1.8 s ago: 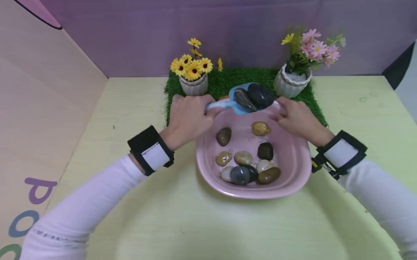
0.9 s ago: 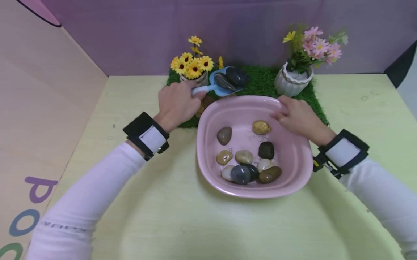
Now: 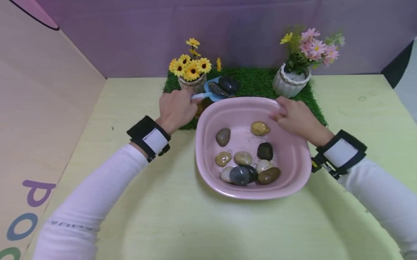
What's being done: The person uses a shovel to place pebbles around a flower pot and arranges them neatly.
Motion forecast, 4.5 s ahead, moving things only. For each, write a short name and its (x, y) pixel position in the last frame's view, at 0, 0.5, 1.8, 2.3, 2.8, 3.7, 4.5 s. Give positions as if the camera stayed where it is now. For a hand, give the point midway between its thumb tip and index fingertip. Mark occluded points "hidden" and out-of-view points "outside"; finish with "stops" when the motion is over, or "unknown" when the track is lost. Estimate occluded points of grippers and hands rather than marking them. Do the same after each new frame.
light blue plastic shovel: (211, 92) (211, 95) (217, 97) (217, 97) (216, 92) (216, 92) (219, 85)
large black oval pebble: (228, 85) (230, 92) hidden hidden (229, 96) (229, 96) hidden
left hand: (197, 101) (199, 106) (201, 108) (201, 108) (199, 103) (198, 101) (199, 91)

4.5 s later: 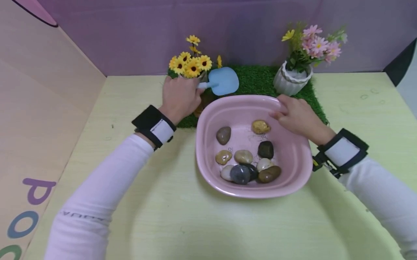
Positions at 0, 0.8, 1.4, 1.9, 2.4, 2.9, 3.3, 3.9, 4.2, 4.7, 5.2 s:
light blue plastic shovel: (220, 82) (231, 91) (240, 105) (241, 128) (240, 135) (238, 138) (238, 144) (237, 147) (238, 149) (240, 157) (244, 156)
beige oval pebble: (243, 156) (243, 156) (243, 156) (243, 156) (243, 156) (243, 156) (246, 157) (247, 157) (249, 158) (252, 158) (257, 157)
left hand: (200, 89) (208, 82) (220, 92) (230, 110) (228, 115) (227, 119) (230, 127) (229, 131) (229, 136) (233, 143) (234, 142)

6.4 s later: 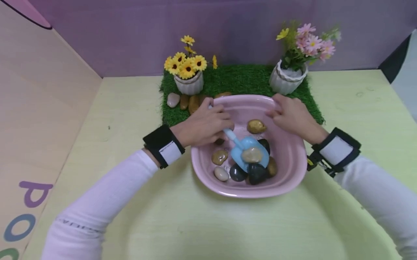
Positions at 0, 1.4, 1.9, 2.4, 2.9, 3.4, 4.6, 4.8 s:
light blue plastic shovel: (243, 149) (243, 157) (243, 156) (246, 154) (246, 143) (241, 131) (231, 101) (228, 97)
beige oval pebble: (252, 155) (243, 168) (242, 168) (245, 166) (247, 153) (243, 140) (235, 110) (233, 106)
black triangular pebble: (257, 173) (259, 172) (257, 173) (263, 170) (266, 156) (262, 142) (253, 105) (249, 100)
left hand: (231, 135) (231, 147) (230, 147) (231, 146) (226, 136) (224, 124) (211, 103) (208, 101)

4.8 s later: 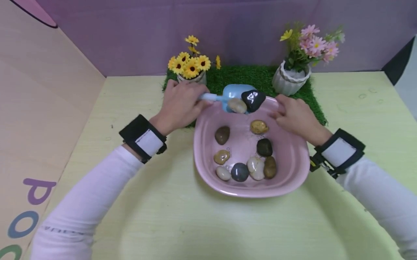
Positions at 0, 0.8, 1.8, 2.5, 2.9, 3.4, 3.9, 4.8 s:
light blue plastic shovel: (232, 97) (224, 82) (220, 84) (220, 90) (221, 91) (222, 95) (222, 95) (226, 92)
beige oval pebble: (237, 105) (233, 88) (229, 88) (227, 94) hidden hidden hidden hidden
black triangular pebble: (253, 100) (244, 79) (237, 80) (237, 88) (238, 90) hidden hidden hidden
left hand: (212, 100) (207, 90) (205, 93) (206, 97) (205, 100) (199, 108) (204, 106) (207, 98)

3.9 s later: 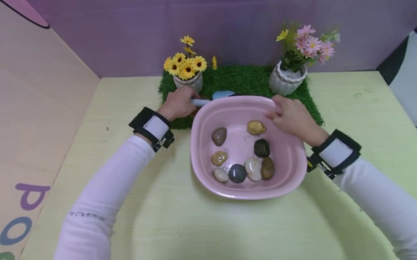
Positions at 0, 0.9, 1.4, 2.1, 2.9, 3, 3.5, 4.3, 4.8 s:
light blue plastic shovel: (219, 95) (223, 93) (225, 91) (234, 89) (238, 82) (238, 82) (245, 86) (242, 105) (244, 116)
left hand: (200, 107) (203, 99) (204, 95) (210, 93) (212, 83) (213, 83) (216, 82) (221, 93) (230, 99)

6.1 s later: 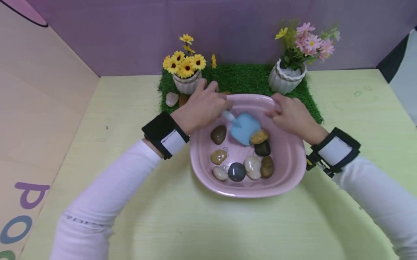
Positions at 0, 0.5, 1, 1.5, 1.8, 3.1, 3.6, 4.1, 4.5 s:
light blue plastic shovel: (242, 126) (244, 134) (246, 142) (246, 142) (248, 143) (259, 143) (260, 143) (255, 130) (249, 126)
yellow speckled pebble: (259, 136) (258, 145) (258, 145) (258, 143) (259, 143) (270, 142) (271, 143) (268, 129) (261, 125)
black squarish pebble: (263, 148) (267, 148) (269, 147) (269, 146) (270, 146) (286, 145) (288, 147) (285, 130) (279, 125)
left hand: (228, 112) (221, 127) (224, 145) (225, 148) (229, 149) (241, 149) (240, 148) (236, 138) (228, 132)

